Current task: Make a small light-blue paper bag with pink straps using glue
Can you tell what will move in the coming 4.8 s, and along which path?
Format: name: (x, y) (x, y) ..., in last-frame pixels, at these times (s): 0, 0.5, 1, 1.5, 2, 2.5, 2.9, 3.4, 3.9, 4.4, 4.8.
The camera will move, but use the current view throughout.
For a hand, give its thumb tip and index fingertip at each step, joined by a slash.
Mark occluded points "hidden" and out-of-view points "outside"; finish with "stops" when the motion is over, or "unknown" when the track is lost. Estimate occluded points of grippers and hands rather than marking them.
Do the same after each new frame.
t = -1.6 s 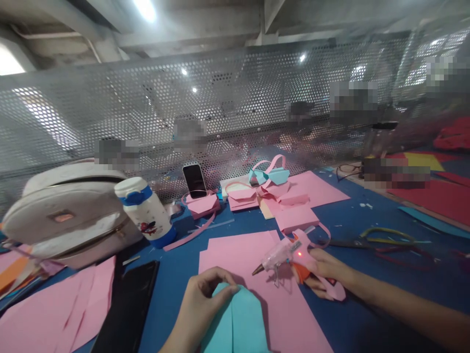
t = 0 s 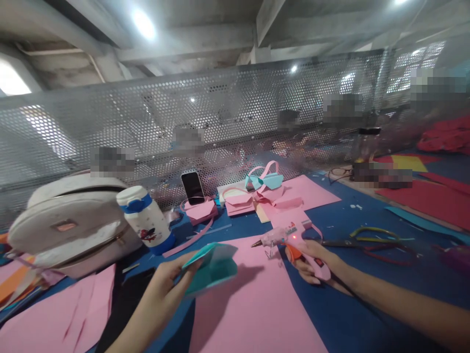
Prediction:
light-blue folded paper bag: (211, 268) (221, 264) (221, 267) (222, 266) (221, 266) (220, 266) (220, 265) (220, 266) stops
pink hot glue gun: (292, 238) (287, 267) (270, 268) (266, 267) (264, 266) (264, 264) (270, 262) (276, 258) (279, 258) (282, 256) (283, 254)
left hand: (204, 263)/(211, 259) (204, 275)/(224, 253) (205, 278)/(227, 256) (206, 278)/(228, 258) stops
right hand: (296, 241)/(294, 259) (294, 281)/(286, 298) (271, 280)/(277, 301) (267, 277)/(274, 301) (265, 275)/(272, 300) (267, 274)/(275, 299) (272, 270)/(277, 294) (276, 264)/(279, 292) (283, 263)/(287, 292) (285, 263)/(291, 289) (287, 260)/(290, 287)

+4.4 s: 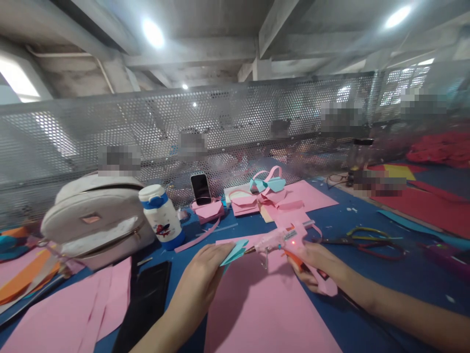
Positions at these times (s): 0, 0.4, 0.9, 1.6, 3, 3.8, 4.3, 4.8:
light-blue folded paper bag: (235, 253) (234, 253) (233, 254) (232, 255) (230, 260) stops
pink hot glue gun: (290, 243) (291, 242) (290, 240) (290, 237) (293, 232) stops
right hand: (294, 246)/(298, 270) (295, 246)/(297, 269) (293, 244)/(297, 266) (293, 243)/(295, 265) stops

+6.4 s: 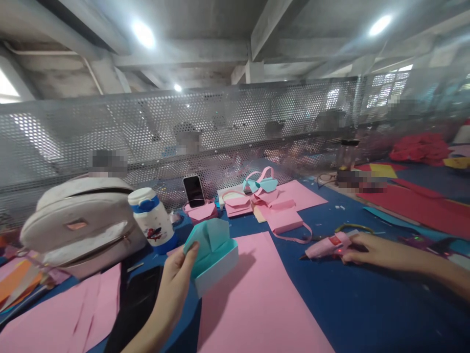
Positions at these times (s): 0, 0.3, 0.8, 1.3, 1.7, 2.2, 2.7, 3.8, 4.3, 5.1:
light-blue folded paper bag: (211, 255) (216, 259) (225, 266) (227, 275) (236, 286) stops
pink hot glue gun: (334, 245) (336, 246) (340, 253) stops
left hand: (202, 243)/(210, 250) (208, 247)/(211, 257) (216, 260)/(222, 273) (220, 271)/(235, 253) (229, 282)/(244, 260) (232, 282)/(247, 265) (231, 282)/(246, 265) (230, 283)/(246, 268) (223, 271)/(222, 277) (223, 273)/(222, 280)
right hand: (340, 243)/(342, 250) (345, 231)/(350, 239) (312, 262)/(295, 247) (235, 264)/(229, 252) (242, 265)/(235, 266) (241, 266)/(237, 267) (240, 266)/(237, 267) (239, 269)/(238, 269) (241, 264)/(241, 267) (242, 265)/(241, 269)

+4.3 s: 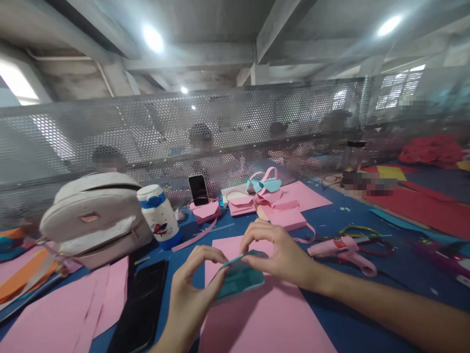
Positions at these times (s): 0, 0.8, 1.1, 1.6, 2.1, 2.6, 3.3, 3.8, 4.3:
light-blue folded paper bag: (239, 276) (239, 275) (237, 279) (237, 279) (237, 281) (237, 279) (240, 275) (237, 279) (235, 285)
left hand: (226, 263)/(225, 269) (226, 265)/(225, 272) (228, 266)/(229, 271) (230, 267)/(229, 276) (232, 270)/(230, 278) (230, 268)/(230, 275) (228, 267)/(229, 274) (230, 268)/(229, 276) (232, 272)/(230, 281)
right hand: (244, 257)/(243, 259) (244, 258)/(243, 261) (244, 262)/(243, 265) (244, 263)/(243, 266) (240, 268)/(240, 269) (241, 266)/(241, 267) (242, 261)/(243, 261) (241, 265)/(241, 265) (241, 270)/(242, 270)

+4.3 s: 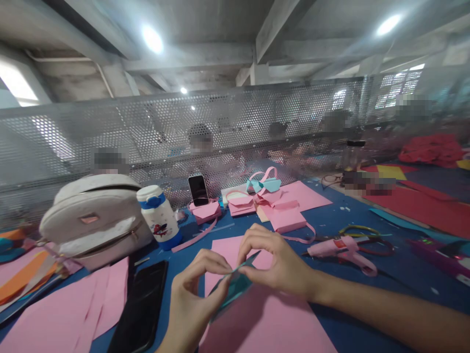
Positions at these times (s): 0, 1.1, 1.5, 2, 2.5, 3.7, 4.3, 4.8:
light-blue folded paper bag: (235, 285) (236, 284) (240, 281) (238, 283) (239, 280) (239, 276) stops
left hand: (232, 272)/(230, 281) (233, 273)/(231, 282) (232, 270)/(231, 280) (233, 273)/(231, 283) (230, 271)/(229, 280) (226, 267)/(226, 277) stops
right hand: (241, 270)/(241, 270) (238, 273)/(239, 274) (238, 268)/(240, 269) (236, 272)/(240, 272) (237, 267)/(241, 266) (240, 259)/(245, 260) stops

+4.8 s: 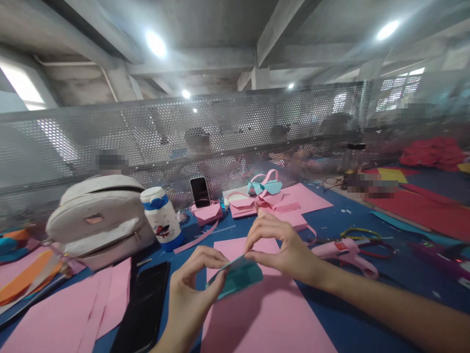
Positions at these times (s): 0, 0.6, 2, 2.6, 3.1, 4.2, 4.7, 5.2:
right hand: (242, 255)/(248, 258) (245, 245)/(247, 249) (245, 245)/(250, 250) (242, 255)/(247, 258) (242, 254)/(244, 255) (246, 243)/(245, 247) (245, 245)/(247, 250) (246, 243)/(251, 250)

